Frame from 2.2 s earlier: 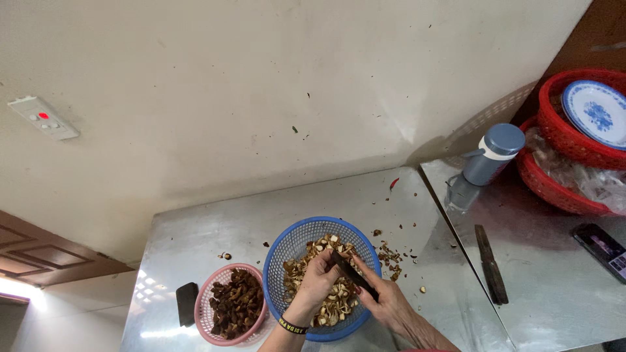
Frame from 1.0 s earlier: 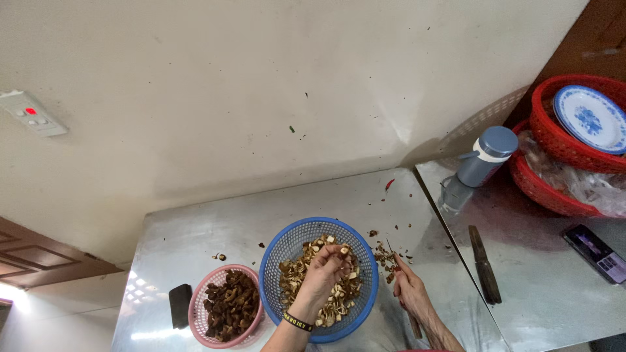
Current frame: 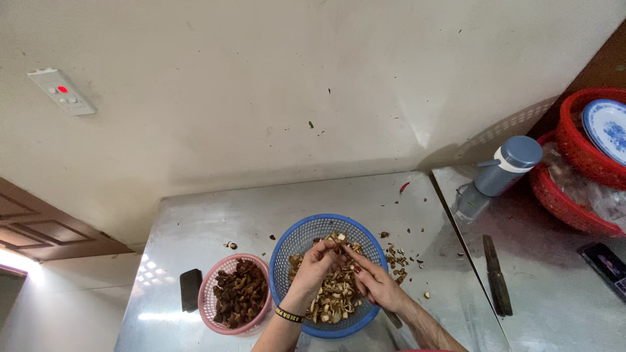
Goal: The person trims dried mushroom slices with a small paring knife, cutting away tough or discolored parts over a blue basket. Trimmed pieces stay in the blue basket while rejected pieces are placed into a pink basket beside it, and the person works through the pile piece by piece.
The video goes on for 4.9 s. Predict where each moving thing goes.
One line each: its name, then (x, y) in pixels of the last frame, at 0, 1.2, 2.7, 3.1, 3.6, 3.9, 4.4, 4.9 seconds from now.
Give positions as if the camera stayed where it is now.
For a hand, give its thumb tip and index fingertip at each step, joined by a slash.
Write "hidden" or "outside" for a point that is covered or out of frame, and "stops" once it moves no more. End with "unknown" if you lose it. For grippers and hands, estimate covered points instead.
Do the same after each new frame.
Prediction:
small dark-bladed paring knife: (367, 282) (348, 275) (346, 274) (345, 278) (343, 279) (339, 274) (350, 277) (340, 275)
brown dried mushroom piece: (332, 245) (321, 252) (323, 248) (317, 249) stops
left hand: (334, 249)/(339, 246) (323, 249)/(329, 242) (319, 250)/(323, 244) (313, 250)/(316, 246) (317, 253)/(320, 251) (319, 253)/(320, 253) (307, 252)/(310, 249) (317, 253)/(319, 252)
right hand: (359, 270)/(348, 248) (340, 275)/(334, 244) (343, 258)/(331, 246) (338, 272)/(328, 246) (334, 277)/(325, 249) (330, 269)/(325, 249) (341, 264)/(336, 241) (330, 272)/(324, 247)

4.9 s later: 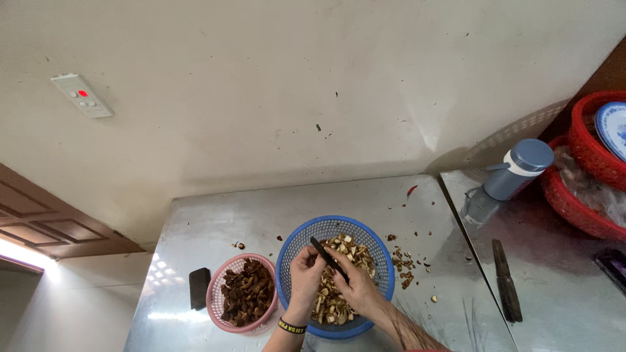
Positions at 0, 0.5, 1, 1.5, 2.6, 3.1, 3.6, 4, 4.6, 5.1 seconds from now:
small dark-bladed paring knife: (345, 277) (360, 267) (344, 278) (352, 273) (366, 270) (346, 281) (367, 282) (344, 279) (344, 277) (348, 280)
right hand: (335, 273)/(330, 249) (361, 251)/(346, 240) (336, 273)/(329, 245) (349, 256)/(334, 245) (366, 248)/(349, 240) (340, 279)/(333, 251) (350, 258)/(343, 241) (339, 278)/(330, 250) (337, 274)/(329, 256) (340, 277)/(328, 250)

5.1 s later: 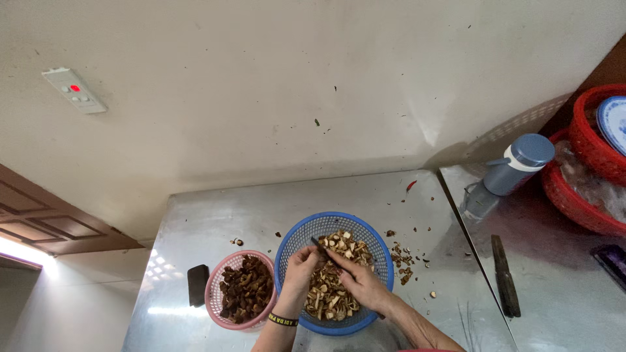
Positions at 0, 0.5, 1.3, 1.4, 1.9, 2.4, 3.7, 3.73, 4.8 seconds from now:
small dark-bladed paring knife: (347, 277) (349, 274) (353, 276) (349, 278) (357, 279) (367, 280) (344, 289) (344, 289) (352, 284)
brown dried mushroom piece: hidden hidden hidden hidden hidden hidden (309, 264) (310, 264) (320, 256)
left hand: (318, 250)/(323, 250) (325, 253)/(330, 253) (321, 251)/(322, 251) (323, 253)/(324, 254) (324, 257)/(326, 257) (328, 266)/(328, 260) (306, 266)/(313, 261) (308, 265)/(314, 262) (316, 259)/(317, 256)
right hand: (339, 273)/(327, 246) (339, 274)/(332, 252) (347, 272)/(338, 244) (343, 279)/(334, 249) (347, 265)/(338, 247) (355, 268)/(347, 248) (337, 282)/(323, 259) (337, 279)/(324, 258) (348, 273)/(338, 253)

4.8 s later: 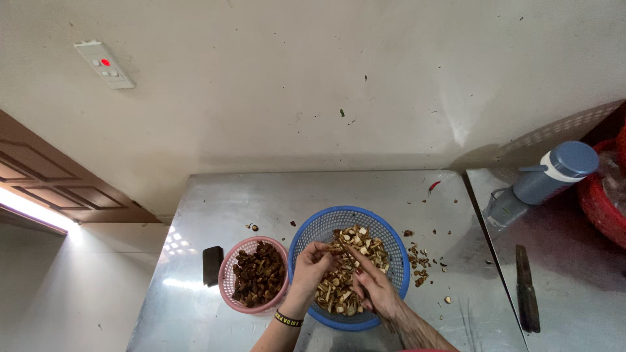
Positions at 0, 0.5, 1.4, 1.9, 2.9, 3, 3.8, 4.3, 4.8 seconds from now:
small dark-bladed paring knife: (364, 281) (364, 278) (372, 283) (359, 279) (382, 276) (384, 275) (382, 280) (384, 280) (364, 287)
left hand: (329, 253)/(330, 249) (335, 259)/(340, 257) (334, 262)/(333, 262) (336, 260)/(333, 261) (334, 259)/(333, 258) (332, 258)/(332, 257) (345, 268)/(345, 264) (249, 261)/(252, 254) (280, 261)/(278, 254)
right hand: (361, 270)/(351, 248) (362, 267)/(350, 248) (364, 268)/(353, 248) (354, 281)/(346, 255) (372, 260)/(363, 241) (373, 261)/(365, 235) (377, 271)/(369, 252) (375, 275)/(368, 255) (360, 282)/(351, 258)

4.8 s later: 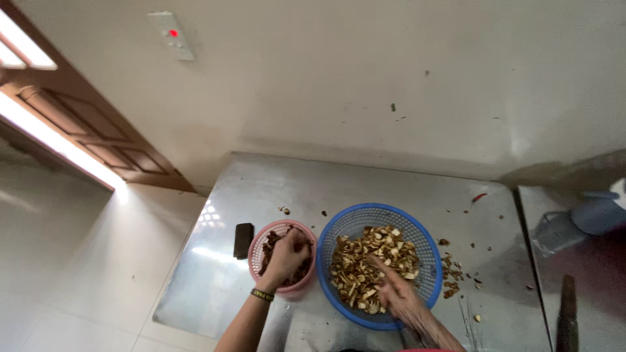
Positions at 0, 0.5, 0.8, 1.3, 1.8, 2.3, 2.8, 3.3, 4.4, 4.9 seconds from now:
small dark-bladed paring knife: (386, 287) (392, 285) (403, 288) (430, 304) (447, 292) (383, 270) (399, 263) (382, 267) stops
brown dried mushroom piece: (303, 245) (366, 254) (378, 254) (407, 283) (382, 255) (371, 247) (366, 242) (363, 244) (369, 242) (362, 241)
left hand: (307, 247)/(305, 240) (369, 261)/(374, 252) (382, 267)/(386, 257) (401, 287)/(403, 281) (383, 246)/(389, 247) (374, 244)/(378, 242) (360, 239)/(365, 235) (367, 239)/(371, 238) stops
right hand: (382, 281)/(377, 257) (387, 285)/(382, 255) (397, 291)/(396, 259) (426, 284)/(424, 266) (445, 282)/(451, 257) (383, 274)/(384, 247) (395, 257)/(396, 234) (377, 268)/(378, 242) (381, 265)/(376, 243) (377, 268)/(375, 238)

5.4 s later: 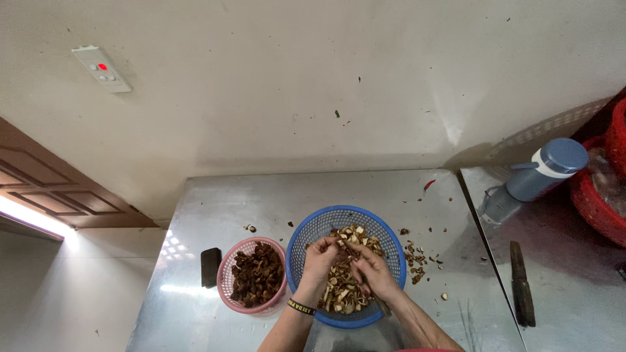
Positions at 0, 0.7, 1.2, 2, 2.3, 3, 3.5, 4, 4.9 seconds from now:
small dark-bladed paring knife: (362, 272) (360, 276) (366, 270) (358, 265) (368, 262) (356, 270) (355, 271) (373, 268) (378, 279)
left hand: (336, 242)/(341, 239) (337, 246)/(332, 231) (338, 248)/(329, 228) (340, 248)/(331, 226) (334, 246)/(323, 225) (339, 250)/(329, 225) (335, 252)/(322, 225) (332, 248)/(333, 239) (268, 248)/(264, 242)
right hand: (358, 259)/(347, 242) (353, 270)/(351, 241) (356, 259)/(356, 235) (352, 266)/(348, 243) (364, 256)/(361, 232) (350, 264)/(344, 245) (349, 271)/(344, 245) (368, 253)/(364, 231) (367, 271)/(362, 248)

